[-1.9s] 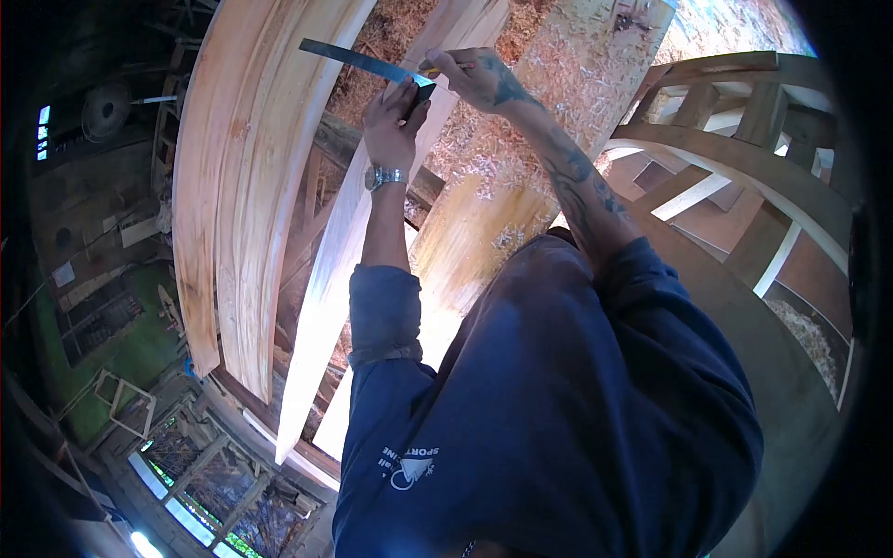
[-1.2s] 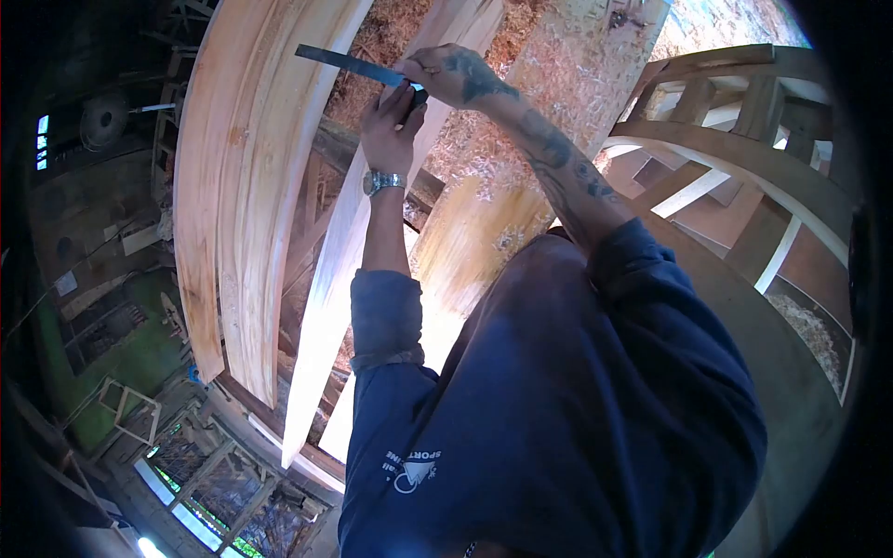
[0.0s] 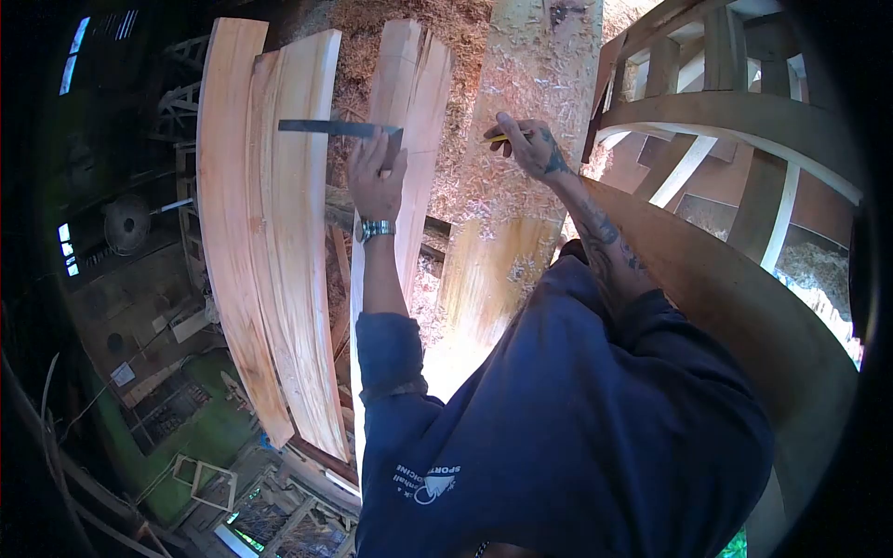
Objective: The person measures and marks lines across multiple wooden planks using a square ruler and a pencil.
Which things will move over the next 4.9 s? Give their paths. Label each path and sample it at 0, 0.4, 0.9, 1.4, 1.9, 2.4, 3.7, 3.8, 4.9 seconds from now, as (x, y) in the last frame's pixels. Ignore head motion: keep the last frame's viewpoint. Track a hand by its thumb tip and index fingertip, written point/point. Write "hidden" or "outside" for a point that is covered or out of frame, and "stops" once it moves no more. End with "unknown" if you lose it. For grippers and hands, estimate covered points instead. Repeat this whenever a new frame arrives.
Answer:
metal try square with black handle: (349, 128) (358, 77) (356, 77) (351, 77) (353, 78) (340, 112) (365, 128) (365, 129) (379, 136)
yellow pencil: (505, 137) (527, 124) (429, 60) (402, 56) hidden hidden hidden hidden hidden
left hand: (403, 154)/(384, 134) (410, 99)/(395, 80) (409, 101)/(394, 82) (410, 100)/(393, 84) (411, 99)/(394, 83) (322, 96)/(326, 102) (376, 121)/(360, 123) (376, 121)/(361, 123) (373, 118)/(371, 122)
right hand: (498, 115)/(491, 138) (527, 102)/(514, 122) (430, 47)/(425, 56) (382, 52)/(387, 56) (396, 35)/(420, 44) (396, 128)/(397, 134) (483, 160)/(480, 170) (482, 160)/(479, 170) (452, 175)/(452, 193)

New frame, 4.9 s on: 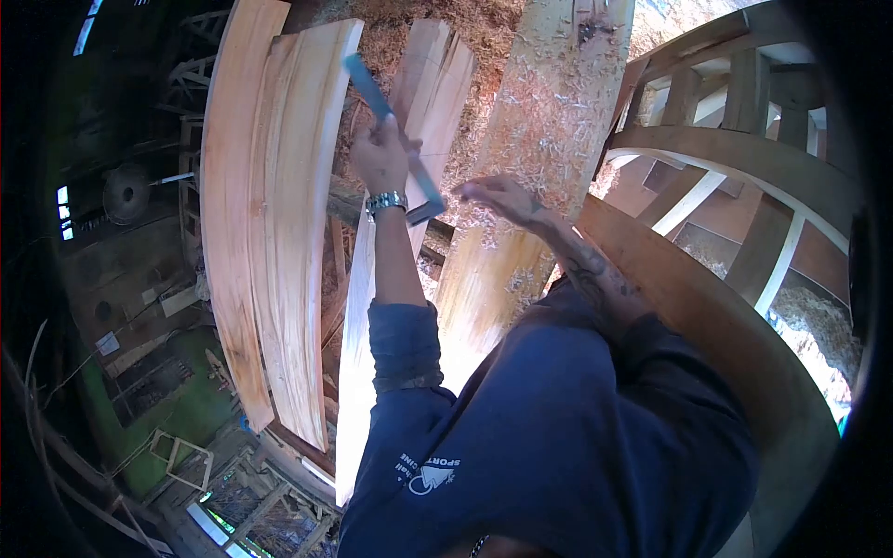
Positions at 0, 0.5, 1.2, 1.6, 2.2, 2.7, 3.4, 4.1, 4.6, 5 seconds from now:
metal try square with black handle: (396, 137) (379, 80) (373, 75) (369, 75) (372, 75) (374, 76) (489, 184) (476, 338) (433, 397) (427, 411)
yellow pencil: hidden (445, 80) (465, 60) (427, 59) (443, 66) (457, 73) hidden hidden hidden hidden
left hand: (393, 117)/(390, 121) (429, 108)/(408, 91) (432, 104)/(411, 84) (433, 104)/(411, 83) (431, 104)/(412, 84) (434, 103)/(414, 81) (402, 405)/(380, 411) (534, 426)/(529, 422) (543, 443)/(543, 439) (532, 446)/(537, 443)
right hand: (466, 185)/(463, 202) (418, 89)/(428, 90) (470, 27)/(450, 51) (402, 64)/(402, 59) (398, 51)/(415, 50) (431, 56)/(468, 75) (520, 246)/(523, 247) (497, 329)/(501, 329) (443, 397)/(444, 393) (355, 429)/(335, 428)

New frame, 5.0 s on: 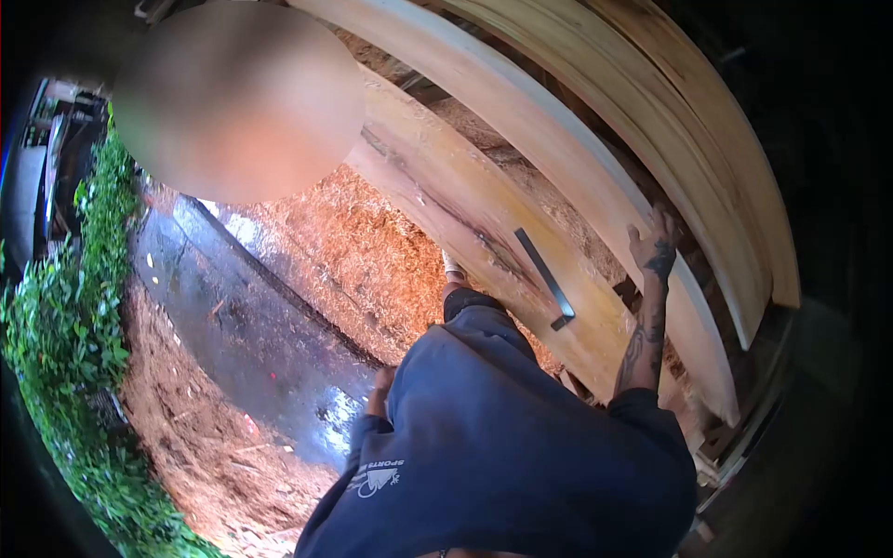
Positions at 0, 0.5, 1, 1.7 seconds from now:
left hand: (403, 367)/(404, 371) (321, 274)/(326, 275) (234, 270)/(238, 268) (254, 143)/(253, 157)
right hand: (635, 227)/(655, 203) (564, 119)/(573, 101) (477, 217)/(487, 227) (534, 279)/(544, 271)

